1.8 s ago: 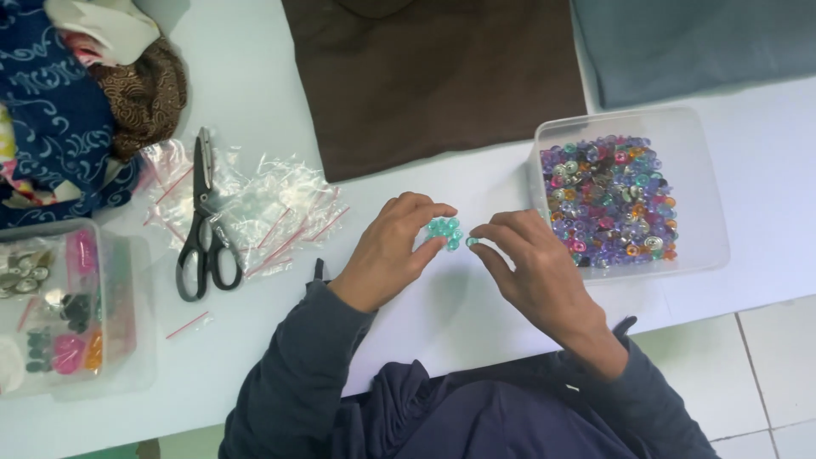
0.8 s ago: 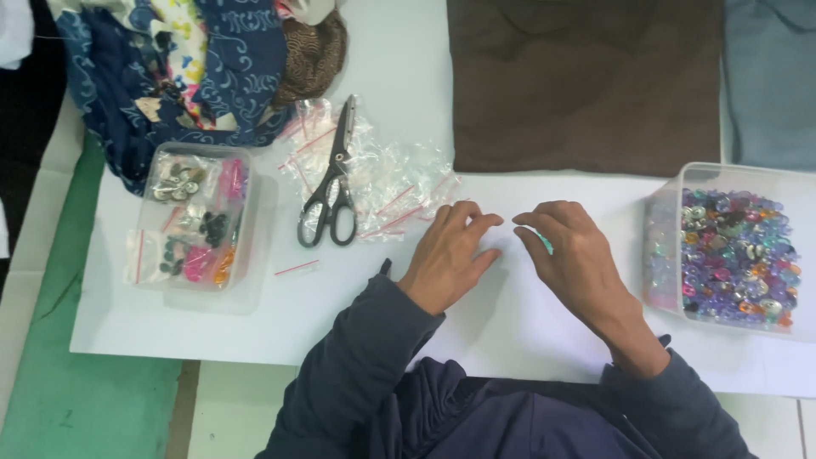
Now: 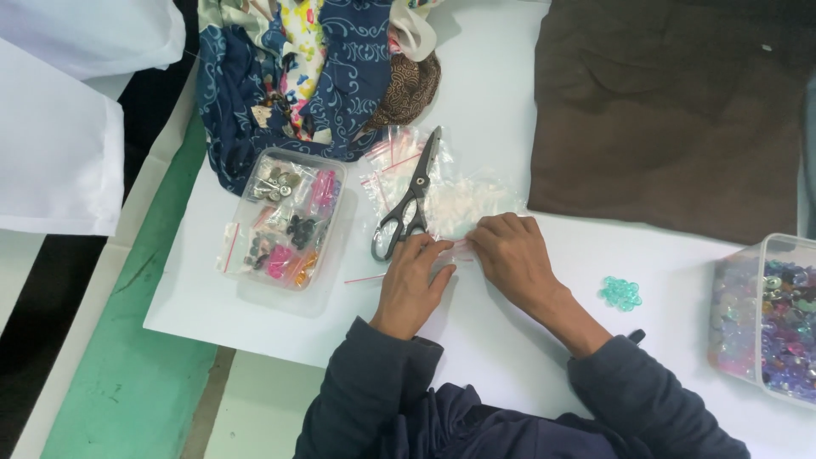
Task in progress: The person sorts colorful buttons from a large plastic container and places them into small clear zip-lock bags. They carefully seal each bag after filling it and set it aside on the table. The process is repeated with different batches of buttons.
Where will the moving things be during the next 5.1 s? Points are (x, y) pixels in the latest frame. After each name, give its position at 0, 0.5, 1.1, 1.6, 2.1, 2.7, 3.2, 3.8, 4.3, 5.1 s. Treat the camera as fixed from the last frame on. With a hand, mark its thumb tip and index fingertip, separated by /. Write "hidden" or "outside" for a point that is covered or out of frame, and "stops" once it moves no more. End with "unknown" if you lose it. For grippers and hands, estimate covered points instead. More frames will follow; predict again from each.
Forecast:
small clear zip-lock bag with red strip: (462, 244) (509, 228) (593, 255) (605, 284) (598, 292) (578, 255) (577, 297) (575, 289) (559, 270) (575, 299)
left hand: (451, 266)/(450, 244) (551, 247)/(529, 181) (657, 280)/(662, 222) (668, 308)/(668, 245) (664, 309)/(665, 249) (658, 265)/(637, 213) (636, 321)/(627, 265) (634, 313)/(620, 259) (617, 290)/(609, 237) (638, 321)/(628, 268)
right hand: (477, 242)/(474, 241) (540, 225)/(534, 226) (695, 262)/(696, 251) (631, 283)/(642, 262) (625, 293)/(638, 272) (689, 278)/(686, 267) (648, 279)/(651, 277) (656, 275)/(652, 271) (639, 336)/(640, 312) (649, 281)/(650, 269)

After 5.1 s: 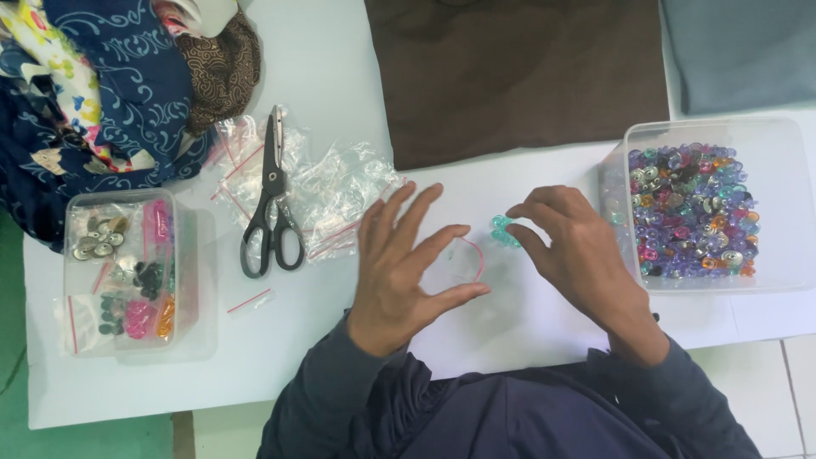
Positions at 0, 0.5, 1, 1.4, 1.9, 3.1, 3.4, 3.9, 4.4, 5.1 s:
small clear zip-lock bag with red strip: (460, 260) (464, 250) (452, 256) (461, 240) (439, 236) (444, 243) (425, 250) (475, 251) (470, 250) (476, 246)
left hand: (491, 286)/(466, 233) (492, 273)/(468, 228) (491, 276)/(451, 224) (485, 262)/(471, 210) (470, 261)/(442, 209) (468, 266)/(455, 221) (454, 283)/(430, 220) (498, 275)/(491, 226) (495, 277)/(481, 218) (497, 268)/(488, 219)
right hand: (513, 227)/(512, 213) (502, 225)/(504, 210) (506, 219)/(527, 213) (493, 216)/(501, 207) (505, 239)/(503, 225) (469, 262)/(469, 254) (529, 233)/(521, 224) (540, 240)/(539, 230) (539, 224)/(533, 214) (513, 235)/(509, 222)

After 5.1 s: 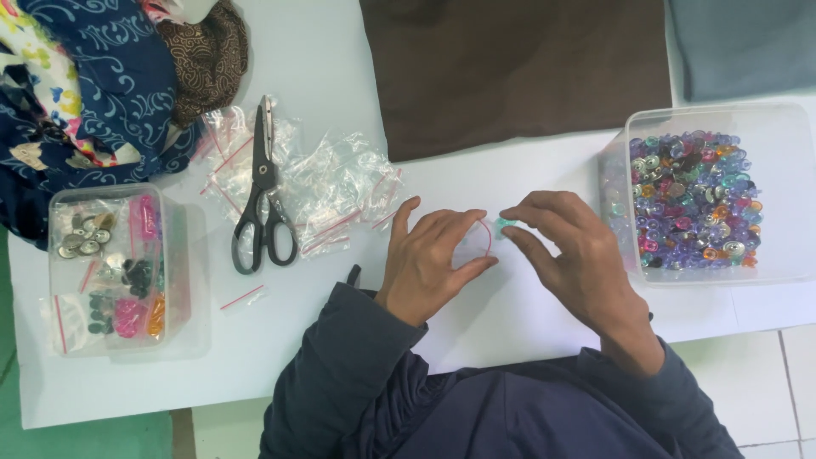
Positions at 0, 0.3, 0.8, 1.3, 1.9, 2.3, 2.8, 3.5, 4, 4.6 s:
small clear zip-lock bag with red strip: (472, 240) (450, 227) (476, 245) (461, 245) (454, 241) (464, 240) (449, 232) (464, 235) (481, 220) (465, 204)
bunch of teal buttons: (506, 226) (438, 226) (443, 235) (448, 245) (440, 248) (445, 250) (427, 244) (453, 234) (471, 227) (466, 222)
left hand: (493, 262)/(484, 211) (474, 256)/(452, 195) (495, 268)/(485, 219) (489, 267)/(464, 215) (485, 259)/(463, 211) (489, 260)/(472, 206) (482, 254)/(457, 193) (495, 255)/(472, 205) (451, 231)/(454, 183) (472, 200)/(476, 207)
right hand: (509, 228)/(505, 215) (524, 236)/(526, 224) (500, 241)/(497, 223) (518, 228)/(516, 212) (516, 219)/(510, 206) (520, 227)/(515, 213) (506, 219)/(499, 205) (482, 240)/(480, 220) (502, 223)/(500, 224) (479, 223)/(482, 196)

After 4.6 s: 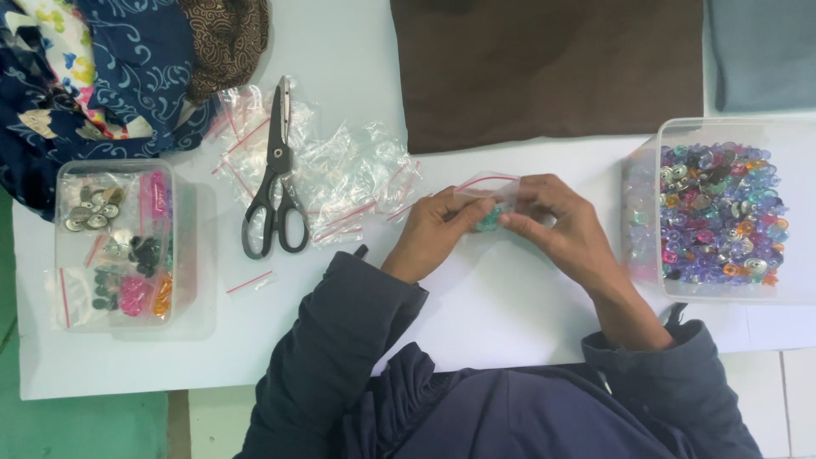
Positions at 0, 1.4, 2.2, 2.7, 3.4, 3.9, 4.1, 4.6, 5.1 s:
small clear zip-lock bag with red strip: (487, 201) (524, 215) (533, 203) (516, 205) (524, 207) (523, 198) (519, 212) (522, 209) (517, 194)
bunch of teal buttons: (487, 219) hidden (509, 218) (494, 224) (501, 233) (499, 230) (506, 236) (517, 235) (505, 225)
left hand: (497, 198)/(499, 205) (493, 223)/(494, 218) (497, 215)/(492, 211) (500, 226)/(491, 220) (501, 221)/(498, 219) (505, 227)/(498, 225) (503, 229)/(495, 231) (512, 233)/(499, 233) (501, 214)/(496, 210)
right hand: (499, 221)/(504, 194) (511, 221)/(511, 216) (520, 217)/(516, 211) (511, 222)/(512, 217) (504, 232)/(508, 224) (511, 225)/(510, 222) (515, 218)/(513, 216) (519, 212)/(514, 208) (513, 221)/(513, 217)

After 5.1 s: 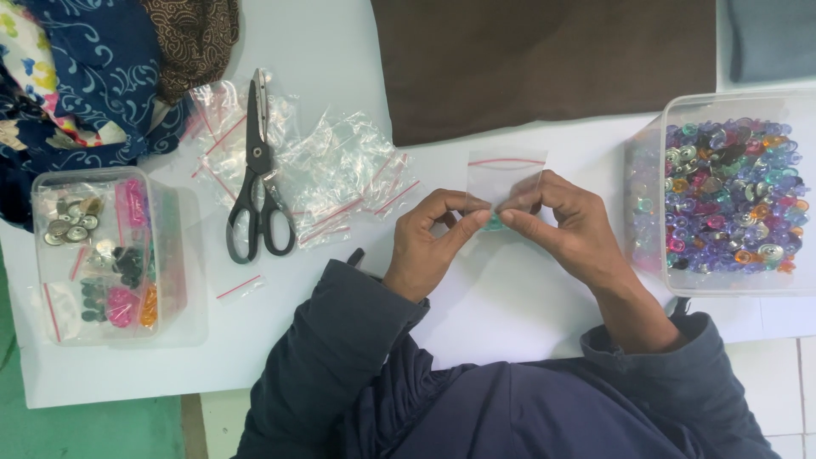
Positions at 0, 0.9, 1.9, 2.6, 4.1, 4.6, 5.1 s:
small clear zip-lock bag with red strip: (505, 190) (498, 197) (486, 198) (487, 196) (482, 199) (494, 203) (493, 204)
left hand: (488, 213)/(484, 207) (505, 237)/(491, 228) (483, 217)/(484, 204) (487, 222)/(483, 212) (491, 222)/(489, 209) (491, 223)/(486, 202) (495, 228)/(490, 212)

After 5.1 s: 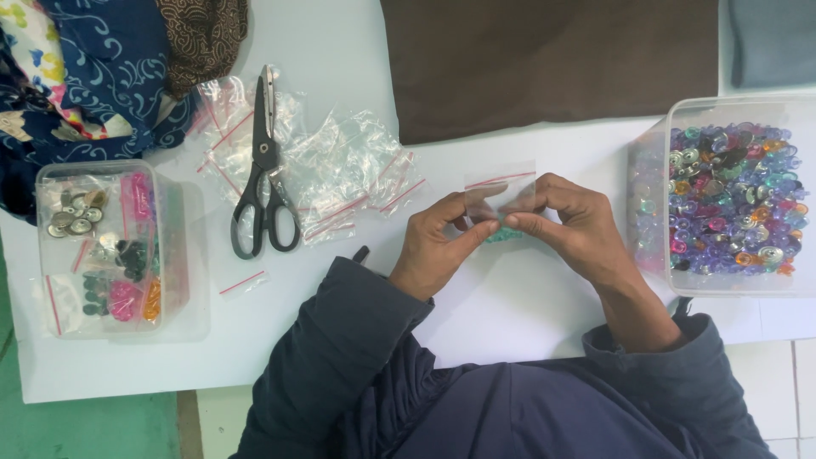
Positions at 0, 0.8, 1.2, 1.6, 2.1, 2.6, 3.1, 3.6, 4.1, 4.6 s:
small clear zip-lock bag with red strip: (501, 201) (505, 219) (499, 207) (502, 202) (499, 203) (504, 210) (503, 215) (505, 216) (500, 213) (490, 214)
bunch of teal buttons: (502, 233) (506, 241) (498, 228) (495, 229) (493, 230) (499, 229) (488, 233) (497, 239) (493, 235) (486, 237)
left hand: (503, 225)/(498, 210) (508, 239)/(503, 219) (499, 226)/(494, 202) (498, 219)/(489, 199) (493, 220)/(471, 237) (495, 228)/(480, 229) (502, 234)/(487, 227) (503, 239)/(483, 241) (498, 220)/(488, 229) (494, 216)/(481, 231)
right hand: (508, 224)/(511, 215) (515, 212)/(517, 207) (504, 221)/(507, 205) (499, 221)/(505, 217) (500, 222)/(506, 218) (499, 222)/(503, 217) (499, 222)/(503, 219) (502, 219)/(504, 211) (496, 221)/(497, 206) (496, 228)/(504, 223)

